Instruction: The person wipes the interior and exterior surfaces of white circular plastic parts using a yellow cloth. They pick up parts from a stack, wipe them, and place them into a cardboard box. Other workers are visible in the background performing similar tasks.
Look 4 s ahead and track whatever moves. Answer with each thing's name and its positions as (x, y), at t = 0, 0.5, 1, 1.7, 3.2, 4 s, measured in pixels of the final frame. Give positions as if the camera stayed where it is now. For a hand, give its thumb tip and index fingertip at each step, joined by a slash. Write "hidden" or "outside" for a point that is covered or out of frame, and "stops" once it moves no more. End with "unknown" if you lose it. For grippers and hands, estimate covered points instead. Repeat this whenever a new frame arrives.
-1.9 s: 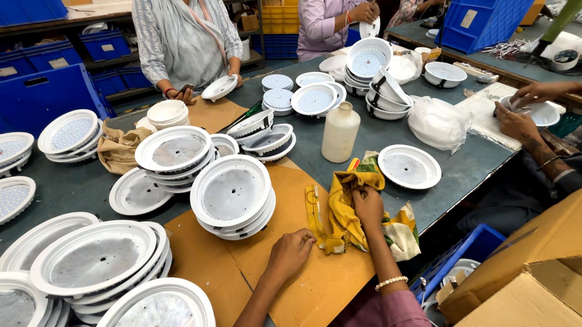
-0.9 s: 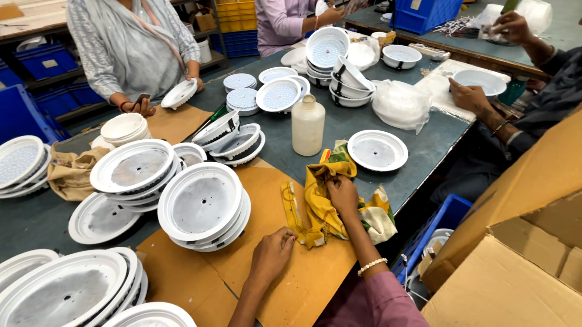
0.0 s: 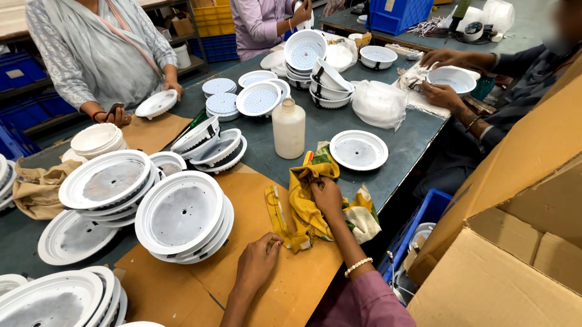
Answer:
yellow patterned cloth: (316, 202) (316, 201) (315, 202) (297, 208) (247, 216) (244, 209)
white circular plastic part: (358, 150) (358, 150) (358, 150) (358, 150) (301, 229) (280, 240)
left hand: (278, 243)/(279, 242) (278, 243)/(279, 241) (277, 243)/(278, 242) (283, 247)/(266, 216) (242, 234)/(258, 213) (225, 226)/(254, 218)
right hand: (312, 182)/(317, 181) (312, 183)/(317, 181) (311, 183)/(315, 182) (283, 209)/(279, 204) (325, 254)/(321, 269) (325, 249)/(305, 281)

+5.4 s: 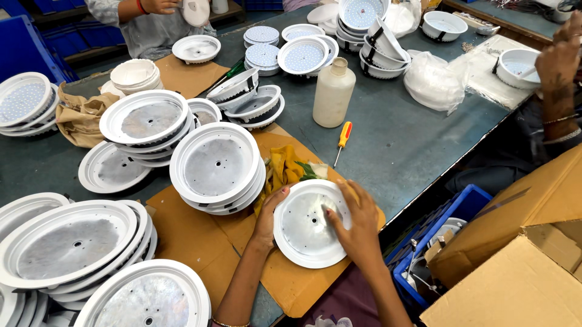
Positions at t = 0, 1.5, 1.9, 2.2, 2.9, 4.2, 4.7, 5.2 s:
white circular plastic part: (314, 223) (310, 223) (311, 223) (310, 223) (313, 221) outside (496, 236) (501, 251)
left hand: (285, 190)/(301, 185) (285, 188)/(302, 185) (285, 188)/(301, 187) (285, 189)/(301, 187) (283, 190)/(299, 184) (367, 253)/(379, 236) (431, 283)/(418, 256) (432, 293)/(421, 272)
right hand: (330, 212)/(341, 183) (322, 208)/(327, 187) (324, 206)/(329, 185) (323, 208)/(327, 184) (343, 225)/(360, 210) outside (518, 236)/(515, 230) (555, 276)/(536, 274)

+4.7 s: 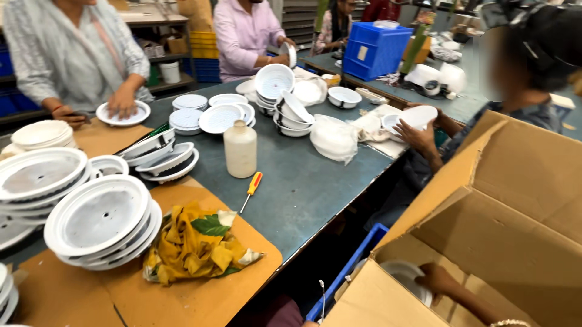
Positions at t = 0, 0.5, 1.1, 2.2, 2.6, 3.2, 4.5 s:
white circular plastic part: (405, 282) (398, 295) (395, 297) hidden hidden hidden hidden
large open cardboard box: (477, 245) (477, 245) (490, 274) (495, 284) outside stops
left hand: outside/(325, 307) outside/(329, 326) outside outside outside outside outside
right hand: (418, 280)/(417, 274) (434, 315)/(427, 316) outside outside outside outside outside

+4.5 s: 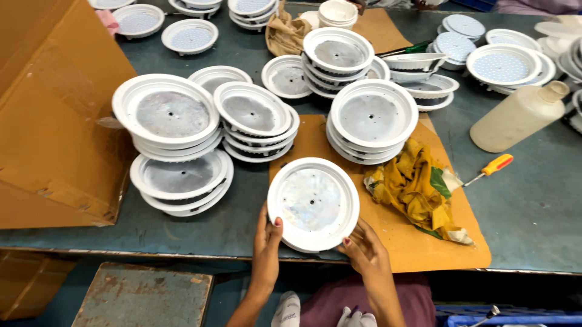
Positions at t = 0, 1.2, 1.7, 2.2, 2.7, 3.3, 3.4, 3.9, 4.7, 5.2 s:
white circular plastic part: (313, 203) (328, 206) (369, 213) (399, 222) (402, 223) (401, 224) stops
white circular plastic part: (311, 249) (323, 252) (334, 201) stops
left hand: (278, 219)/(270, 200) (297, 201)/(296, 180) (311, 198)/(329, 181) (340, 199)/(360, 188) (342, 201)/(360, 189) (339, 199)/(357, 187) (343, 202)/(357, 187) (343, 205)/(354, 190) (343, 214)/(352, 196) (342, 210)/(352, 193)
right hand: (347, 242)/(351, 219) (358, 245)/(360, 224) (400, 265)/(404, 238) (429, 277)/(436, 248) (476, 281)/(437, 254) (476, 286)/(437, 257) (468, 284)/(439, 254) (433, 285)/(440, 256) (432, 279)/(436, 256) (425, 284)/(434, 257)

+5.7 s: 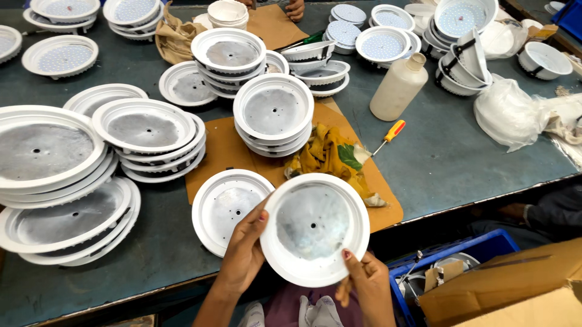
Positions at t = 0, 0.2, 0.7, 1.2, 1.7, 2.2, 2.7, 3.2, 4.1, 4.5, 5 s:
white circular plastic part: (315, 229) (341, 220) (399, 175) (397, 169) stops
white circular plastic part: (233, 211) (233, 211) (236, 216) (271, 225) (323, 232) (325, 236) (325, 235) (326, 236) (327, 233) (329, 231) (328, 226)
left hand: (267, 212)/(278, 195) (242, 208)/(237, 186) (218, 228)/(213, 207) (239, 237)/(240, 211) (290, 243)/(288, 205) (291, 251)/(286, 207) (293, 254)/(288, 208) (292, 283)/(286, 208) (293, 277)/(289, 207) (289, 263)/(289, 206) (292, 258)/(288, 207)
right hand: (347, 255)/(337, 261) (373, 242)/(366, 254) (413, 198)/(405, 199) (365, 234)/(373, 209) (355, 253)/(353, 236) (358, 257)/(359, 236) (356, 257)/(357, 239) (376, 246)/(355, 239) (393, 245)/(358, 236) (401, 247)/(358, 232) (366, 255)/(360, 232)

